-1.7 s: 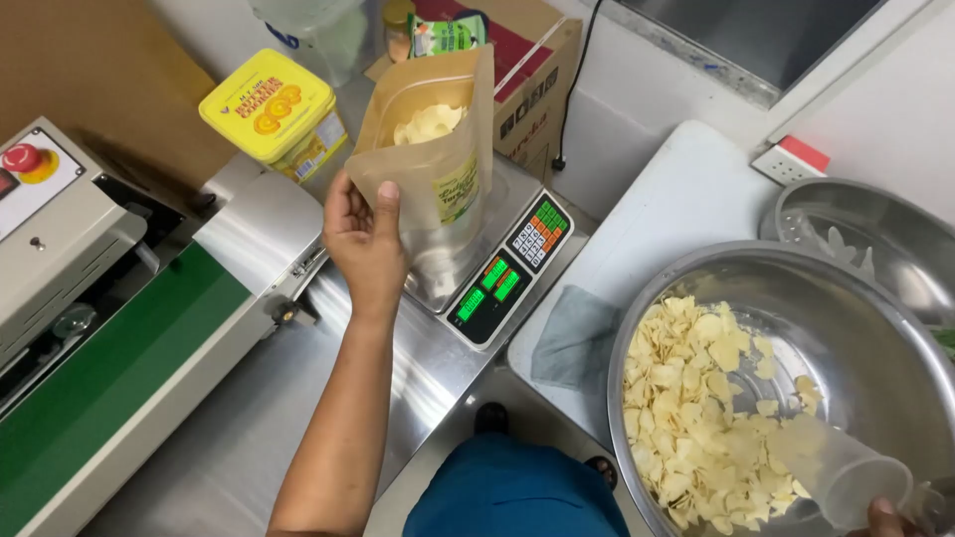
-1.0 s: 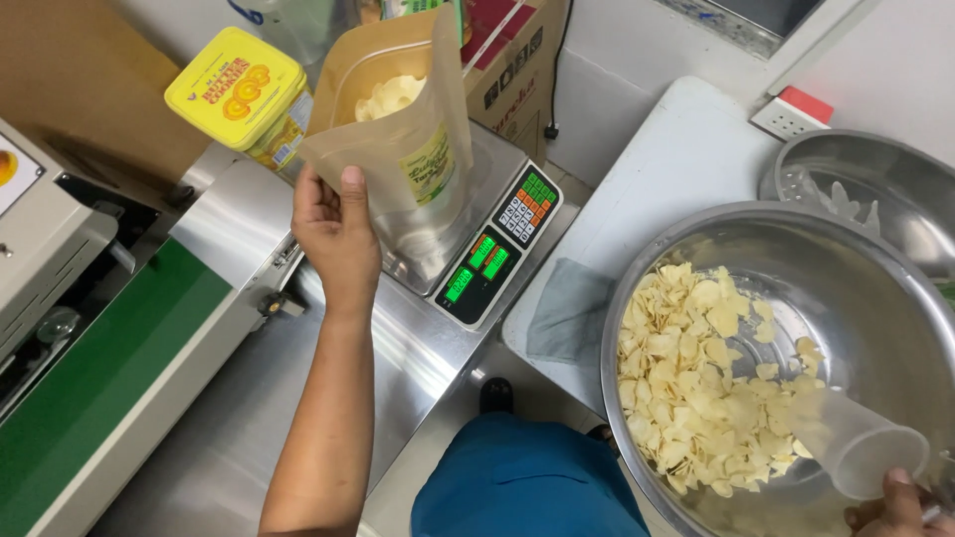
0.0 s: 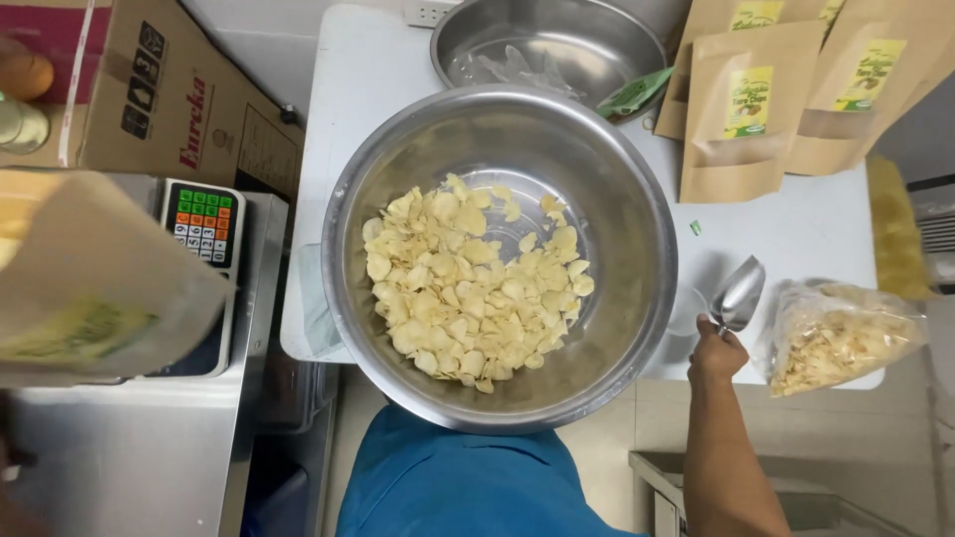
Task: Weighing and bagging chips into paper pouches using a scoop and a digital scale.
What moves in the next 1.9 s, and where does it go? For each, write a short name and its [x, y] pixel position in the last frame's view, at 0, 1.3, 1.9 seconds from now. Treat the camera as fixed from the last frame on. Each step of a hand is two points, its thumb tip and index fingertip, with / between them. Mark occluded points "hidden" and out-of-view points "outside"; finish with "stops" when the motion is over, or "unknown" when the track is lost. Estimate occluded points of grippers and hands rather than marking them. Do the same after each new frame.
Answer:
metal scoop: [739, 292] [403, 308] [412, 315]
right hand: [700, 317]/[703, 331] [462, 307]/[457, 299] [495, 303]/[477, 298]

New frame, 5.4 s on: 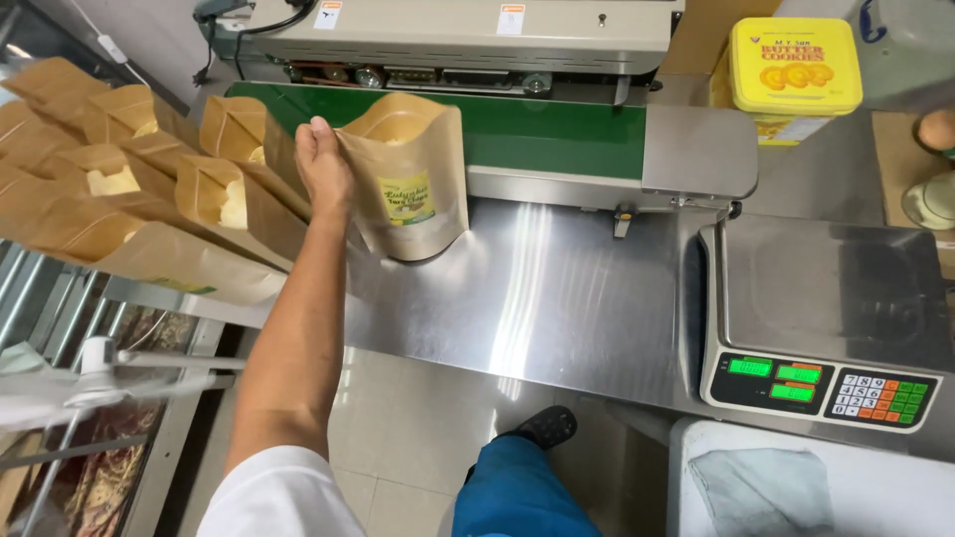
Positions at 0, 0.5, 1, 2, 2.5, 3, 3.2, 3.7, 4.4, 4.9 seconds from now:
kraft paper chip pouch: [406, 179] [381, 203] stops
left hand: [313, 122]/[328, 145] [302, 80]/[285, 86] [682, 248]/[681, 256] outside outside unknown

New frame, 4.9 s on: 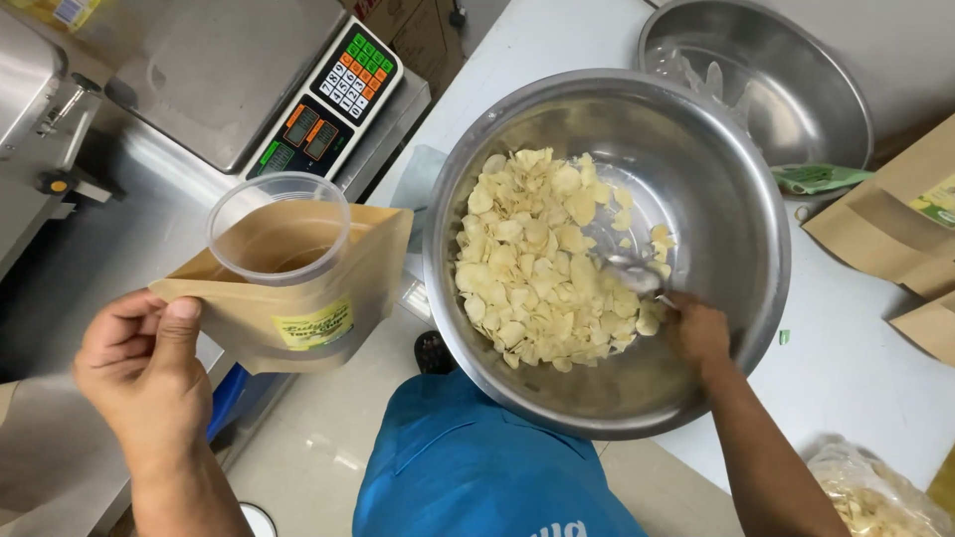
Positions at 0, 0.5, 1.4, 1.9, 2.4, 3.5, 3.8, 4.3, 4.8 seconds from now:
kraft paper chip pouch: [298, 298] [342, 216] [559, 212] [571, 238] [582, 250] [536, 225] [531, 212] [524, 209] [566, 250]
metal scoop: [633, 276] [561, 336] [608, 339] [806, 294] [834, 237] [596, 319] [545, 348] [623, 340] [791, 255]
clear plastic cup: [281, 233] [347, 168] [633, 176] [657, 243] [659, 255] [592, 164] [592, 157] [586, 161] [650, 258]
left hand: [184, 299]/[165, 300] [208, 250]/[178, 257] [493, 179]/[499, 176] [542, 214]/[552, 196] [544, 229]/[558, 216] [462, 198]/[466, 191] [466, 197]/[471, 190] [461, 197]/[466, 188] [529, 239]/[541, 221]
right hand: [665, 311]/[661, 293] [588, 356]/[580, 360] [651, 372]/[638, 360] [912, 368]/[874, 341] outside [628, 346]/[623, 333] [576, 362]/[571, 354] [668, 366]/[653, 358] [922, 292]/[888, 269]

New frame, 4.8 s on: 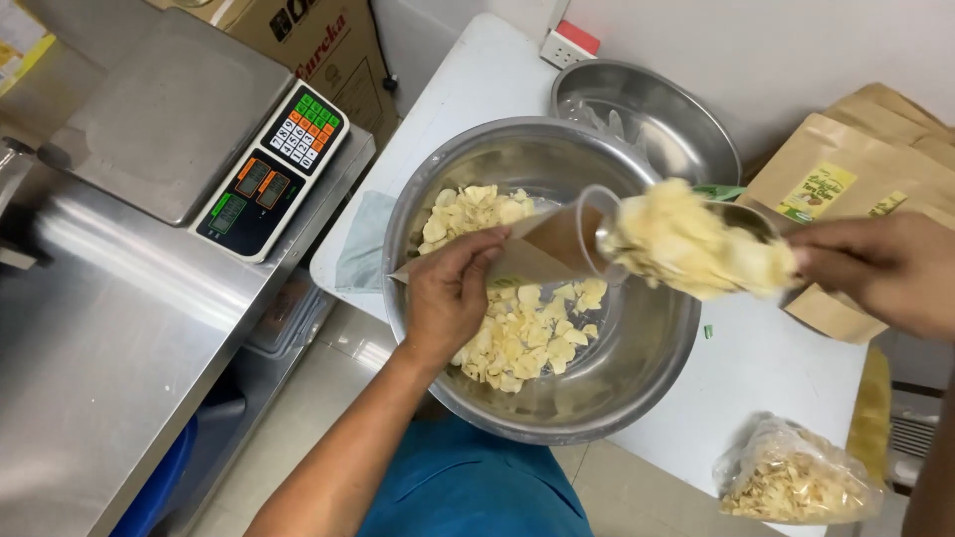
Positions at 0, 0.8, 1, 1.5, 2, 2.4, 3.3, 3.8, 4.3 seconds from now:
kraft paper chip pouch: [525, 251] [468, 248] [455, 242] [457, 238] [455, 225] [487, 233] [430, 238] [416, 242] [421, 229]
metal scoop: [698, 245] [604, 286] [566, 301] [483, 353] [516, 351] [706, 279] [564, 277] [534, 357] [516, 321]
clear plastic cup: [594, 234] [521, 208] [499, 190] [509, 194] [505, 175] [546, 201] [480, 197] [464, 194] [467, 179]
left hand: [490, 251]/[499, 233] [403, 250]/[408, 240] [388, 245]/[391, 238] [393, 239]/[397, 235] [387, 221]/[393, 216] [431, 234]/[439, 219] [367, 224]/[373, 217] [349, 224]/[356, 220] [354, 217]/[357, 211]
right hand: [792, 258]/[767, 247] [651, 316]/[648, 305] [591, 329]/[587, 318] [513, 373]/[506, 369] [555, 361]/[547, 354] [795, 310]/[770, 285] [617, 304]/[608, 289] [579, 355]/[562, 352] [567, 349]/[558, 332]

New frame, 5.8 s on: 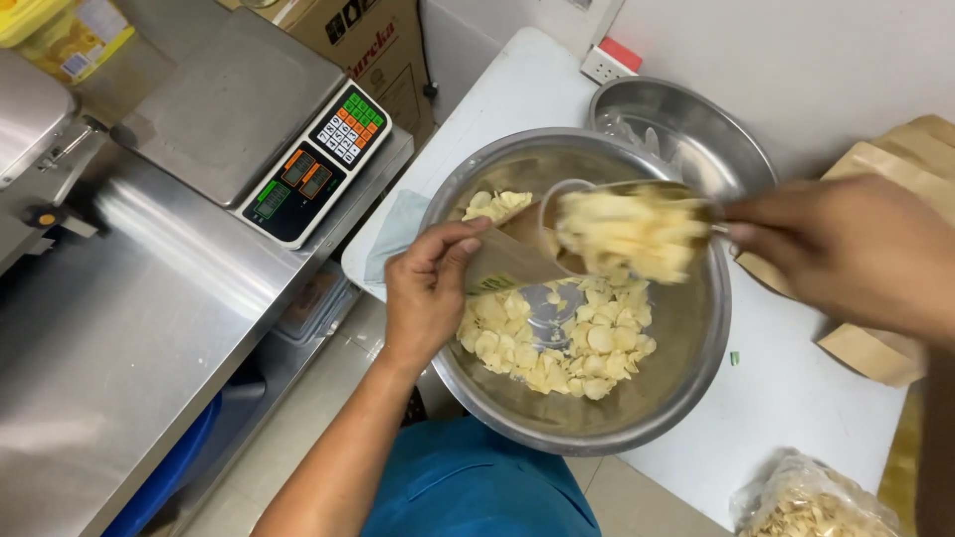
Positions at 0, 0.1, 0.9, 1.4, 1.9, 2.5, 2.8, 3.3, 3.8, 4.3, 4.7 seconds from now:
kraft paper chip pouch: [515, 257] [521, 263] [413, 264] [411, 265] [442, 256] [523, 255] [497, 255] [460, 245] [469, 239] [496, 245] [508, 232]
metal scoop: [634, 228] [617, 223] [588, 267] [494, 309] [638, 275] [669, 194] [664, 111] [589, 37] [657, 53] [817, 98] [656, 105]
clear plastic cup: [567, 221] [582, 232] [449, 227] [452, 226] [502, 224] [562, 221] [536, 226] [542, 189] [566, 192] [653, 186] [554, 134]
left hand: [472, 242]/[484, 228] [480, 248]/[492, 237] [351, 253]/[348, 245] [367, 253]/[364, 246] [403, 216]/[407, 208] [458, 223]/[471, 216] [422, 221]/[439, 208] [379, 211]/[389, 208] [390, 200]/[399, 199] [408, 195]/[417, 194] [430, 204]/[441, 188]
right hand: [738, 236]/[720, 225] [727, 225]/[689, 207] [604, 304]/[602, 299] [518, 319]/[511, 316] [694, 310]/[680, 306] [769, 221]/[744, 201] [662, 220]/[675, 186] [586, 156]/[586, 129] [618, 165]/[652, 204] [700, 182]/[705, 205] [585, 155]/[579, 180]

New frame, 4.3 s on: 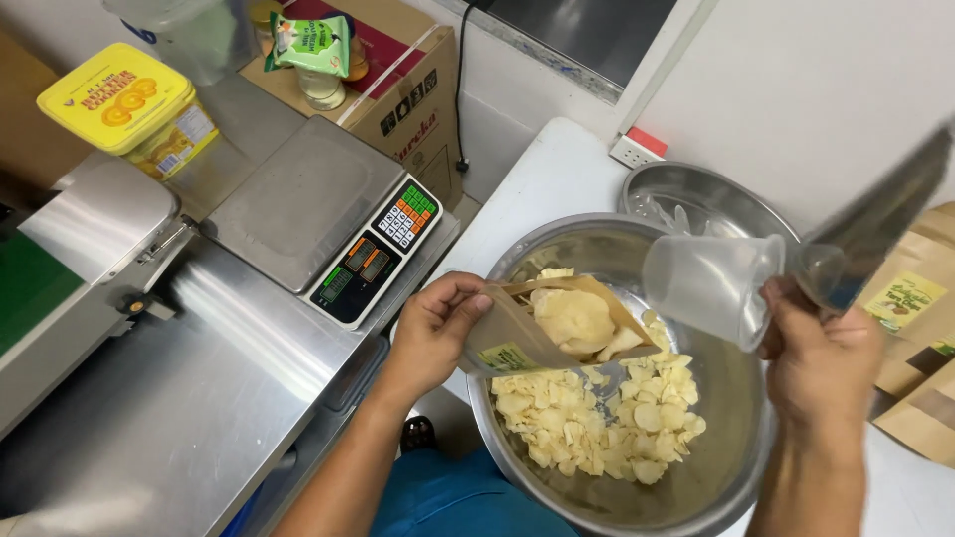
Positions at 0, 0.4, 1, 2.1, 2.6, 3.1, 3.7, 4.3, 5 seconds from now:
kraft paper chip pouch: [549, 328] [558, 314] [417, 263] [266, 158] [245, 173] stops
metal scoop: [873, 221] [711, 213] [764, 263] [791, 420] [837, 456] [814, 513] [673, 387] [552, 413] [611, 394]
clear plastic cup: [713, 286] [609, 232] [658, 284] [719, 407] [772, 424] [760, 509] [760, 509] [760, 509] hidden
left hand: [486, 297]/[494, 296] [508, 307]/[519, 293] [322, 243]/[324, 243] [161, 154]/[100, 129] [153, 154]/[117, 138] unknown
right hand: [761, 287]/[770, 309] [642, 253]/[638, 277] [689, 304]/[691, 321] [755, 421]/[765, 433] [806, 462]/[809, 479] [776, 531]/outside [702, 447]/[702, 431] [587, 438]/[592, 457] [643, 438]/[645, 460]

